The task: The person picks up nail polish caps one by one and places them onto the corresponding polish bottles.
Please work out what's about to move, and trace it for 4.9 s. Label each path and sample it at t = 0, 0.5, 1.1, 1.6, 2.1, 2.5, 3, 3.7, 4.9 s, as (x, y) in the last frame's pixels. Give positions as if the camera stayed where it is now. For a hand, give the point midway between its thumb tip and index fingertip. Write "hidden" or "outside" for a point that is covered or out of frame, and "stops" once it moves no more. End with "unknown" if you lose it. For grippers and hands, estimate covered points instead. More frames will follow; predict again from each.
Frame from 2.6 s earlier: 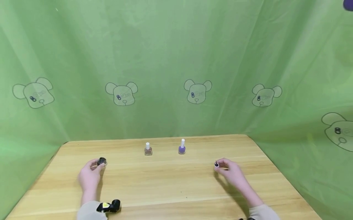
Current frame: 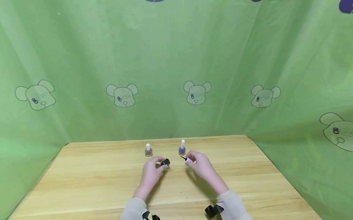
black nail polish bottle: (165, 163) (170, 166) (171, 166) (172, 167) (174, 168) (174, 168) (175, 169) (179, 170) (179, 172)
white nail polish cap with brush: (188, 160) (189, 161) (187, 162) (186, 163) (185, 163) (184, 165) stops
left hand: (175, 162) (180, 164) (182, 166) (183, 166) (184, 167) (185, 167) (187, 168) stops
right hand: (194, 160) (194, 162) (192, 163) (192, 163) (191, 164) (190, 165) (190, 167) (189, 160) (189, 163)

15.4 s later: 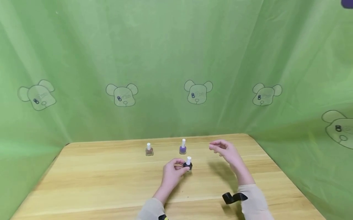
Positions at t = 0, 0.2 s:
right hand: (218, 144) (227, 142)

